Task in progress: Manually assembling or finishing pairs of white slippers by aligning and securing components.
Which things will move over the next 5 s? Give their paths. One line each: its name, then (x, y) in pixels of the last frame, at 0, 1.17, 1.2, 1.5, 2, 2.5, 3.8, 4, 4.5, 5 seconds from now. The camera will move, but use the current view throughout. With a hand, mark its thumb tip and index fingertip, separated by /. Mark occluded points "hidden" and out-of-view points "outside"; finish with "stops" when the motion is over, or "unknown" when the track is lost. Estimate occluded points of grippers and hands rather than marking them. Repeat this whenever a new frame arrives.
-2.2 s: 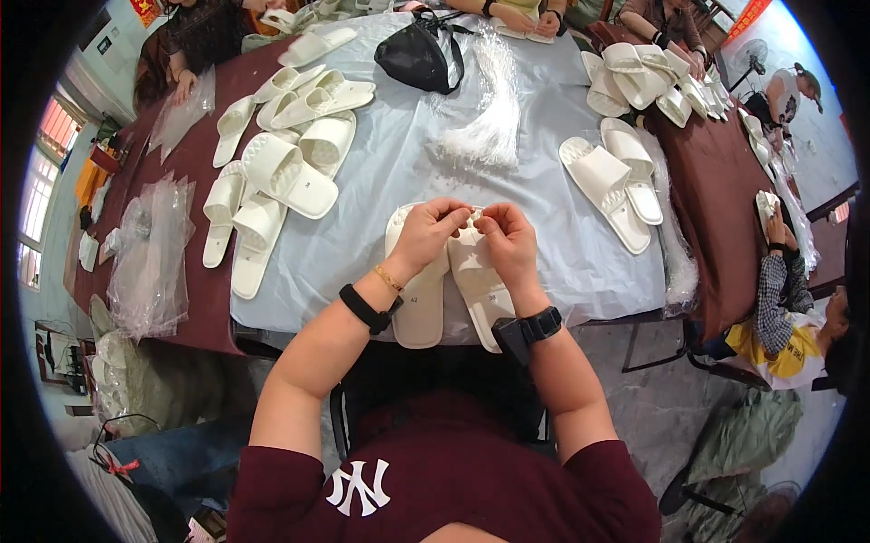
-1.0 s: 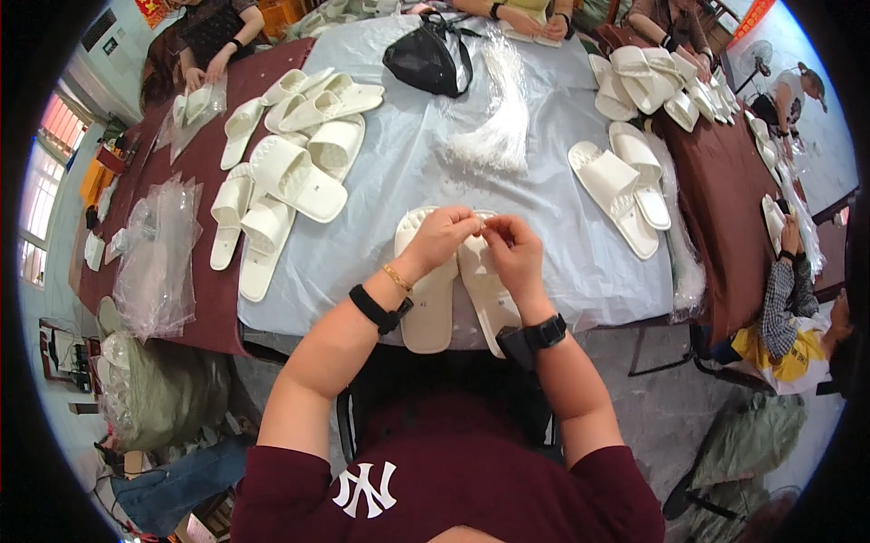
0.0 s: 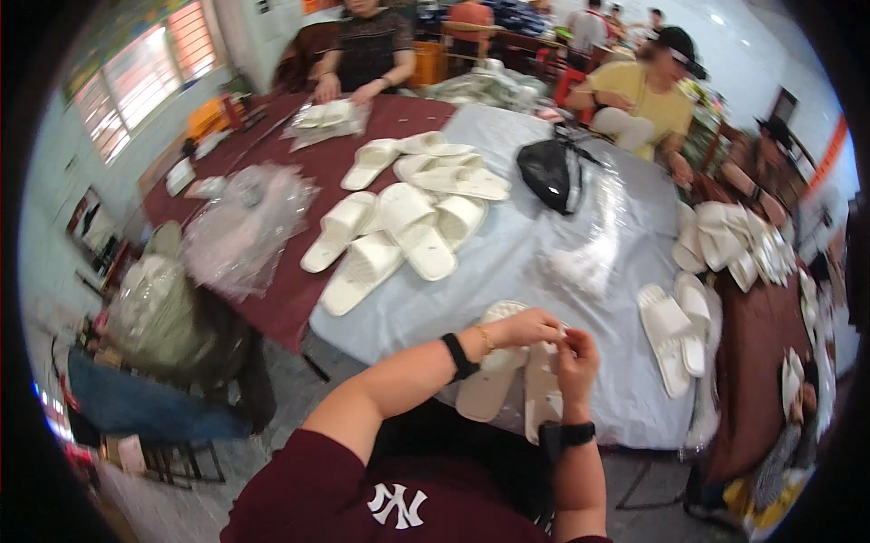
pair of white slippers: (514, 373) (514, 373) (514, 373) (514, 373) (519, 368) (462, 324) (376, 171) stops
white slipper: (666, 335) (666, 335) (666, 335) (666, 335) (666, 335) (666, 335) (659, 317) (661, 324) (511, 357) (493, 368)
white slipper: (693, 320) (693, 320) (693, 320) (693, 320) (693, 320) (693, 320) (692, 306) (674, 346) (561, 342) (550, 353)
left hand: (560, 338)/(558, 343) (549, 336)/(542, 331) (547, 336)/(541, 331) (547, 340)/(540, 335) (512, 382)/(492, 366) (459, 309)/(460, 305) (415, 369)/(417, 356) (435, 375)/(439, 360) (477, 349)/(464, 321) (489, 369)/(483, 318)
right hand: (561, 341)/(565, 333) (552, 340)/(555, 336) (551, 339)/(554, 334) (552, 338)/(555, 332) (571, 354)/(576, 344) (599, 377)/(595, 372) (674, 326)/(676, 314) (673, 345)/(677, 325) (571, 370)/(572, 358) (572, 364)/(586, 344)

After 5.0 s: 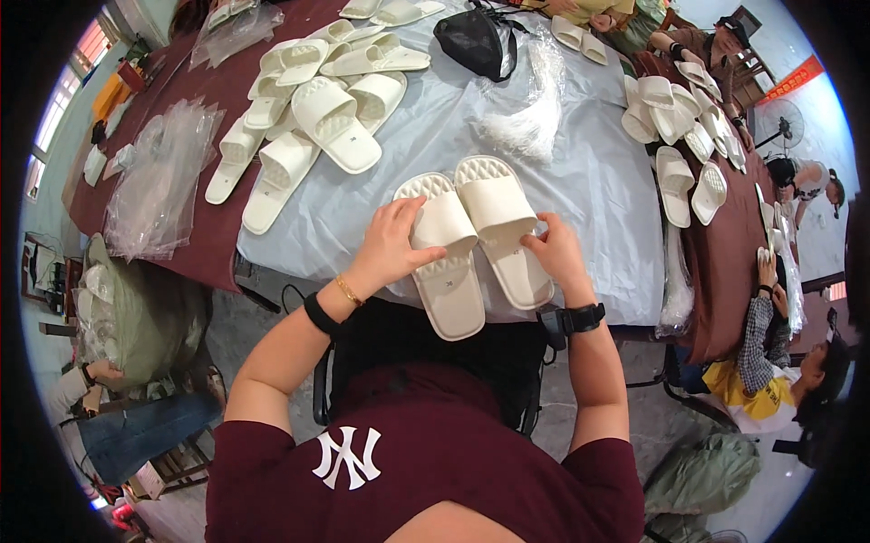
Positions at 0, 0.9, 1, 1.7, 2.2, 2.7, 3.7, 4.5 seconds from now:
white slipper: (503, 228) (514, 238) stops
thin plastic tie: hidden hidden hidden hidden (496, 249) (486, 258) (471, 263) (467, 259)
left hand: (439, 254)/(422, 198) (458, 239)/(458, 191) (465, 239)/(462, 191) (483, 236)/(478, 191) (492, 265)/(497, 250) (477, 263)/(476, 255) (409, 213)/(411, 205) (408, 207)/(409, 199)
right hand: (530, 238)/(541, 215) (555, 228)/(544, 200) (549, 196)/(535, 171) (517, 237)/(508, 221) (503, 258)/(497, 254) (496, 265)/(492, 258) (533, 323)/(533, 323) (523, 314)/(525, 317)

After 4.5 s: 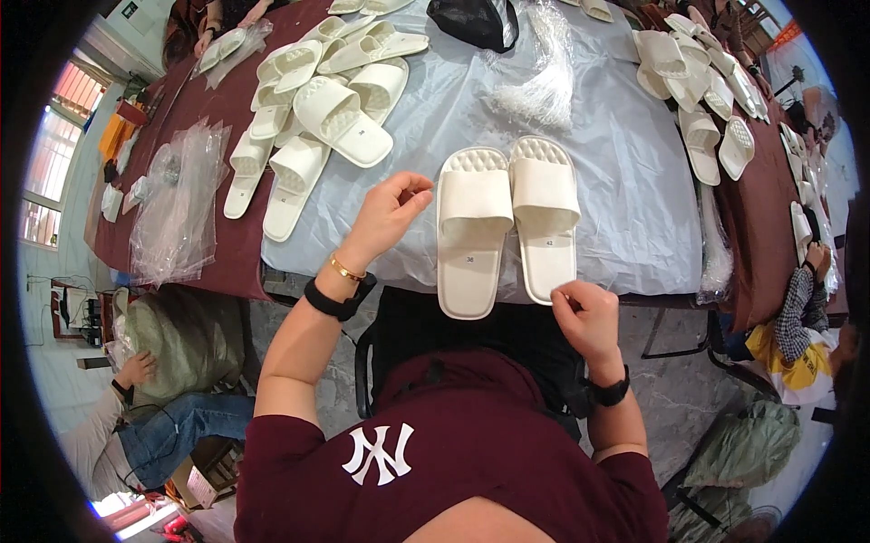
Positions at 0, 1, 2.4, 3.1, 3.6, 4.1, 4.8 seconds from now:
thin plastic tie: (495, 242) (485, 196) (542, 179) (540, 178) (541, 175) (549, 177) (545, 170)
left hand: (427, 195)/(428, 187) (453, 159)/(450, 159) (546, 153)/(540, 155) (543, 148)/(542, 151) (555, 156)/(555, 160) (556, 148)/(555, 149) (537, 143)/(535, 142)
right hand: (558, 294)/(561, 297) (514, 241)/(523, 248) (538, 235)/(531, 228) (539, 232)/(534, 223) (535, 225)/(525, 215) (542, 232)/(531, 219) (553, 207)/(553, 205)

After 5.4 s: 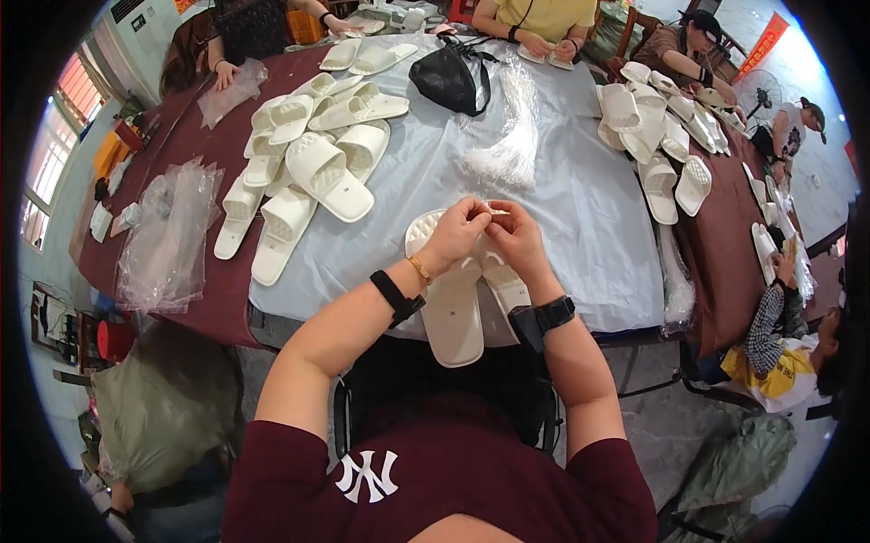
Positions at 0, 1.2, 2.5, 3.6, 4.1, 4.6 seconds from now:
white slipper: hidden hidden (647, 222) (642, 214) (524, 239) (524, 239)
white slipper: hidden hidden (673, 214) (673, 214) (673, 214) (586, 280)
left hand: (488, 216)/(489, 217) (478, 214)/(481, 213) (488, 227)/(486, 229) (438, 160)/(461, 124) (612, 464)/(660, 420) (571, 487)/(621, 443)
right hand: (487, 224)/(491, 206) (491, 224)/(489, 222) (492, 234)/(492, 232) (644, 220)/(643, 220) (579, 253)/(576, 244) (587, 276)/(609, 254)

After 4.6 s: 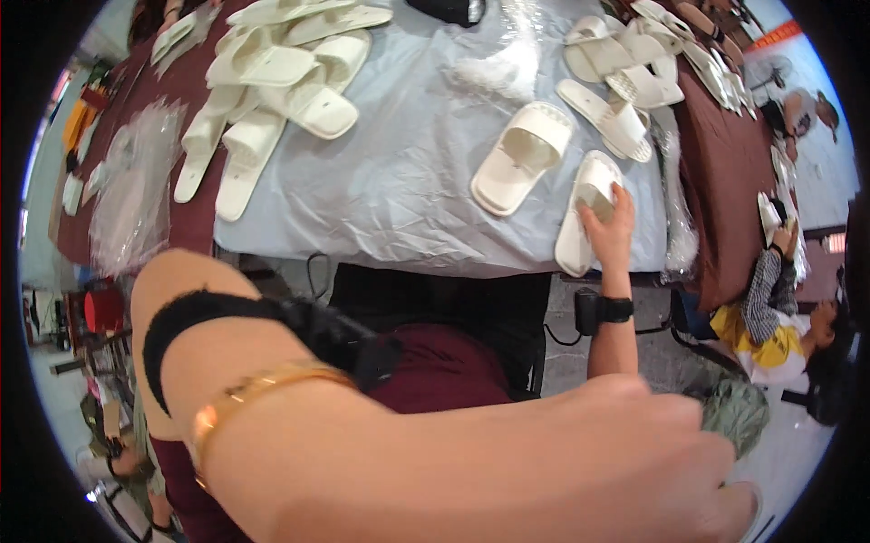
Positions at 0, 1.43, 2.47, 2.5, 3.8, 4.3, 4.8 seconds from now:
white slipper: (522, 157) (513, 172) (438, 191) stops
white slipper: (587, 212) (566, 211) (504, 191) stops
thin plastic tie: hidden hidden hidden hidden (444, 205) (432, 220) (445, 217)
left hand: (595, 486)/(659, 435) (489, 157)/(482, 160) (412, 196)/(406, 179) (413, 198)/(407, 179) (399, 189)/(401, 195) (397, 188)/(399, 192) (395, 174)/(399, 183)
right hand: (589, 208)/(614, 188) (591, 209)/(594, 185) (498, 137)/(483, 120) (496, 142)/(480, 124) (492, 241)/(489, 226) (469, 251)/(472, 250) (492, 256)/(500, 261)

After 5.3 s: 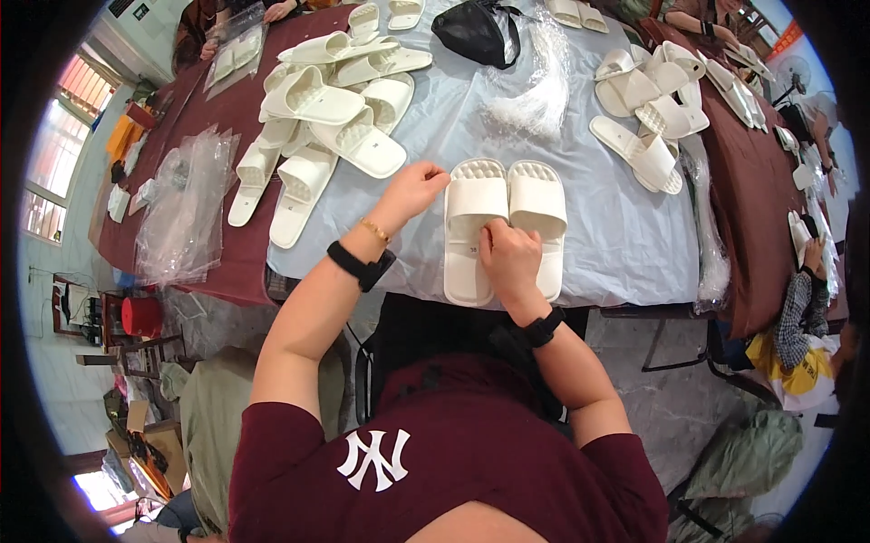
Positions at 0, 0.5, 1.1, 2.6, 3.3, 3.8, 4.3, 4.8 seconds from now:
thin plastic tie: (466, 201) (475, 196) (485, 182) (540, 202) (542, 170) (524, 154) (544, 166) (533, 165)
left hand: (447, 178)/(444, 179) (461, 171)/(442, 179) (464, 134)/(458, 135) (546, 183)/(544, 186) (539, 172)/(539, 174) (541, 190)/(539, 181) (529, 165)/(530, 166) (523, 160)/(529, 165)
right hand: (485, 230)/(492, 241) (485, 228)/(491, 237) (508, 244)/(510, 243) (538, 246)/(536, 236) (544, 173)/(537, 166) (527, 158)/(526, 154) (573, 160)/(566, 160) (541, 169)/(541, 165)

